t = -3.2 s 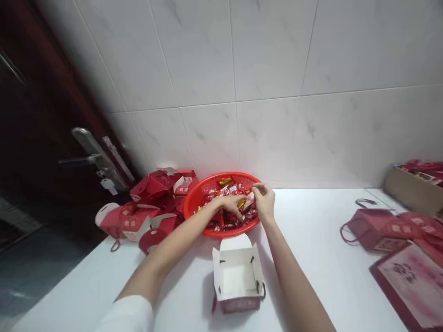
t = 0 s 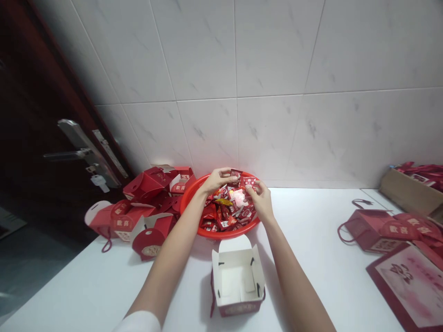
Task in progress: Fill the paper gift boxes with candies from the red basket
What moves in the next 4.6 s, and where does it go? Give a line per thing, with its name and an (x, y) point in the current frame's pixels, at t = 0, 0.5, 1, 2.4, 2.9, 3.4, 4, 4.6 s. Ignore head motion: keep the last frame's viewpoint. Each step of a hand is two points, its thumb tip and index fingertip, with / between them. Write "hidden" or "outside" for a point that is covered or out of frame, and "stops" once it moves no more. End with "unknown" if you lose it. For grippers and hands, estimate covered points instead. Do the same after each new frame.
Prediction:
left hand: (239, 179)/(239, 175) (239, 186)/(245, 182) (238, 183)/(245, 176) (233, 219)/(239, 207) (240, 213)/(241, 197) (245, 208)/(247, 197) (237, 191)/(237, 174) (235, 182)/(233, 170)

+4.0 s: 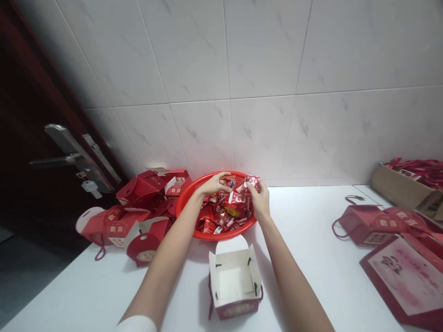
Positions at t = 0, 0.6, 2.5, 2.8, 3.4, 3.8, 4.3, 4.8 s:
handful of red wrapped candies: (252, 183) (250, 183) (253, 182) (253, 181) (251, 181) (253, 182) (243, 184) (241, 186)
left hand: (233, 192)/(233, 175) (230, 184)/(229, 172) unknown
right hand: (247, 181)/(248, 181) (244, 183)/(247, 182) (249, 181)/(252, 183) (250, 180)/(252, 182) (247, 182)/(248, 181) (248, 180)/(248, 180) (239, 186)/(238, 183) (237, 188)/(237, 185)

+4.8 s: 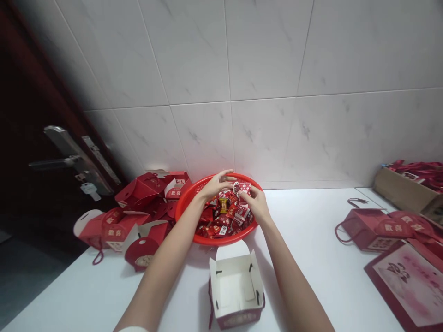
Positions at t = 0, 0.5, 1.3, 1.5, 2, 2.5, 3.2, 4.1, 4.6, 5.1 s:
handful of red wrapped candies: (242, 189) (247, 189) (246, 189) (246, 187) (247, 188) (247, 187) (249, 185) (249, 186) (252, 185) (253, 185)
red snack packet with gold emblem: hidden hidden hidden hidden hidden hidden hidden hidden (233, 181) (224, 218)
left hand: (233, 186)/(235, 172) (219, 199)/(222, 196) (225, 203)/(220, 202) (225, 204)/(220, 203) (227, 193)/(224, 191) (226, 182)/(223, 186) (220, 187)/(227, 180) (230, 206)/(228, 194) (225, 178)/(229, 181) (229, 193)/(232, 190)
right hand: (239, 191)/(238, 188) (242, 189)/(243, 190) (243, 188)/(243, 189) (242, 188)/(242, 189) (242, 188)/(242, 187) (242, 187)/(243, 187) (244, 185)/(243, 185) (245, 185)/(245, 186) (249, 184)/(249, 185) (249, 184)/(250, 185)

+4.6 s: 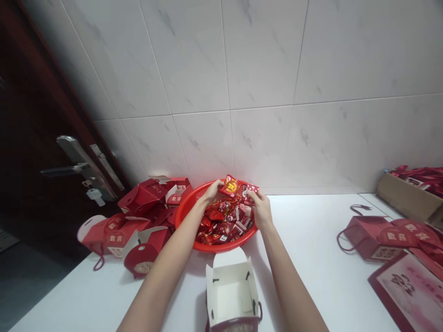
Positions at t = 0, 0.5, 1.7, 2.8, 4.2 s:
red snack packet with gold emblem: (231, 187) (222, 225) stops
left hand: (225, 184)/(228, 187) (229, 199)/(232, 196) (233, 189)/(231, 182) (228, 213)/(229, 208) (233, 230)/(233, 228)
right hand: (246, 190)/(247, 191) (247, 191)/(249, 191) (248, 190)/(248, 188) (257, 185)/(256, 185) (259, 192)/(255, 191)

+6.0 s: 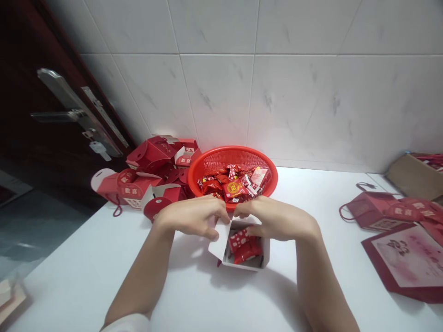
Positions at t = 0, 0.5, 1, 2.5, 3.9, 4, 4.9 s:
red paper gift box with cord handles: (244, 245) (241, 244) (242, 246) (246, 252) (283, 239) (287, 240) (336, 214)
left hand: (213, 237)/(227, 230) (214, 234)/(226, 229) (214, 235)/(225, 230) (241, 237)/(229, 231) (279, 244)/(274, 231) (282, 245)/(279, 229) (311, 212)/(312, 202)
right hand: (250, 231)/(237, 227) (253, 250)/(246, 252) (251, 241)/(250, 245) (261, 255)/(266, 261) (287, 237)/(284, 209) (300, 228)/(294, 211) (324, 211)/(314, 196)

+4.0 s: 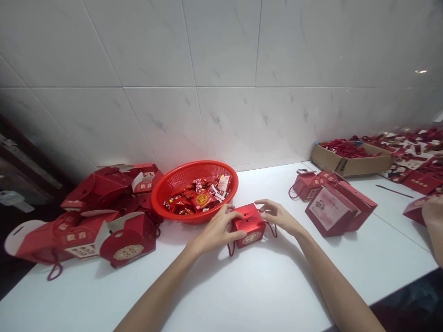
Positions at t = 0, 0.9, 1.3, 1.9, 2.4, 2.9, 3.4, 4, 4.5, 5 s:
red paper gift box with cord handles: (247, 225) (279, 197) (297, 190) stops
red paper gift box with cord handles: (127, 239) (127, 239) (127, 239) (127, 239) (145, 241) (212, 242) (222, 237) (221, 244) (221, 244) (220, 248)
left hand: (247, 233)/(245, 222) (264, 201)/(265, 193) (221, 193)/(221, 188) (110, 215)/(112, 210) (135, 218)/(133, 224) (202, 211)/(205, 220) (214, 235)/(213, 223) (198, 252)/(211, 232) (205, 231)/(214, 215) (199, 205)/(202, 192)
right hand: (258, 214)/(254, 204) (276, 197)/(267, 188) (291, 187)/(287, 181) (288, 186)/(293, 178) (254, 204)/(250, 195) (210, 252)/(207, 251) (226, 255)/(220, 235) (236, 247)/(234, 237) (223, 200)/(222, 203) (216, 202)/(204, 187)

